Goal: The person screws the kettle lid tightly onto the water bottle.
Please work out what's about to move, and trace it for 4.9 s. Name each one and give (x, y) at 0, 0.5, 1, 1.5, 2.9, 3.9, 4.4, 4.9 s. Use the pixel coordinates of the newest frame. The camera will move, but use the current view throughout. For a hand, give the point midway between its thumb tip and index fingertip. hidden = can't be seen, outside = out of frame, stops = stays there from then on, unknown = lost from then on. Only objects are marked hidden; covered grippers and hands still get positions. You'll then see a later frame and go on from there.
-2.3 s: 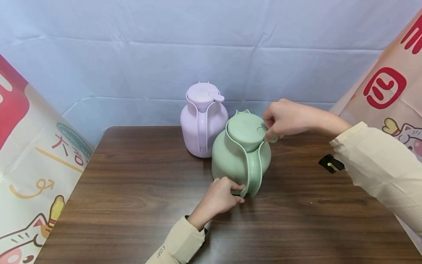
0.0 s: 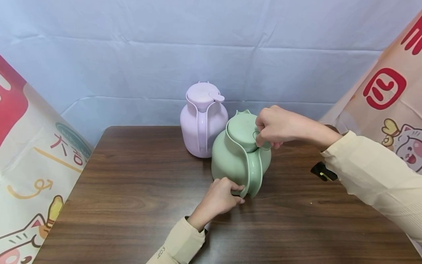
left hand: (250, 194) (250, 194) (250, 195) (250, 194) (231, 191) (227, 188) (226, 181) (224, 179)
right hand: (269, 142) (267, 142) (266, 142) (267, 143) (279, 165) (258, 192) (252, 195) (251, 194)

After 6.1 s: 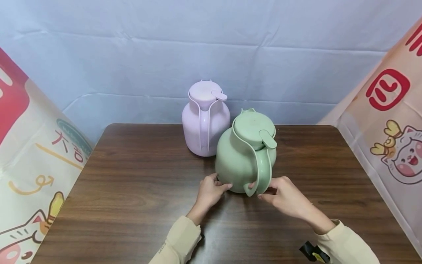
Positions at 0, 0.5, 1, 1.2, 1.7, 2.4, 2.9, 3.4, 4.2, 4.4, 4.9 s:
green thermos lid: (254, 127) (258, 125) (262, 120) (263, 118) (265, 112) (266, 106) (266, 102) (265, 99) (266, 94) stops
green thermos jug: (245, 157) (249, 155) (252, 150) (253, 148) (255, 142) (256, 136) (256, 132) (256, 129) (256, 125) stops
left hand: (232, 179) (237, 178) (238, 171) (237, 168) (239, 163) (238, 158) (240, 158) (239, 156) (241, 155) (239, 156) (235, 163)
right hand: (257, 192) (261, 189) (264, 184) (265, 181) (268, 175) (268, 167) (265, 161) (265, 157) (266, 152) stops

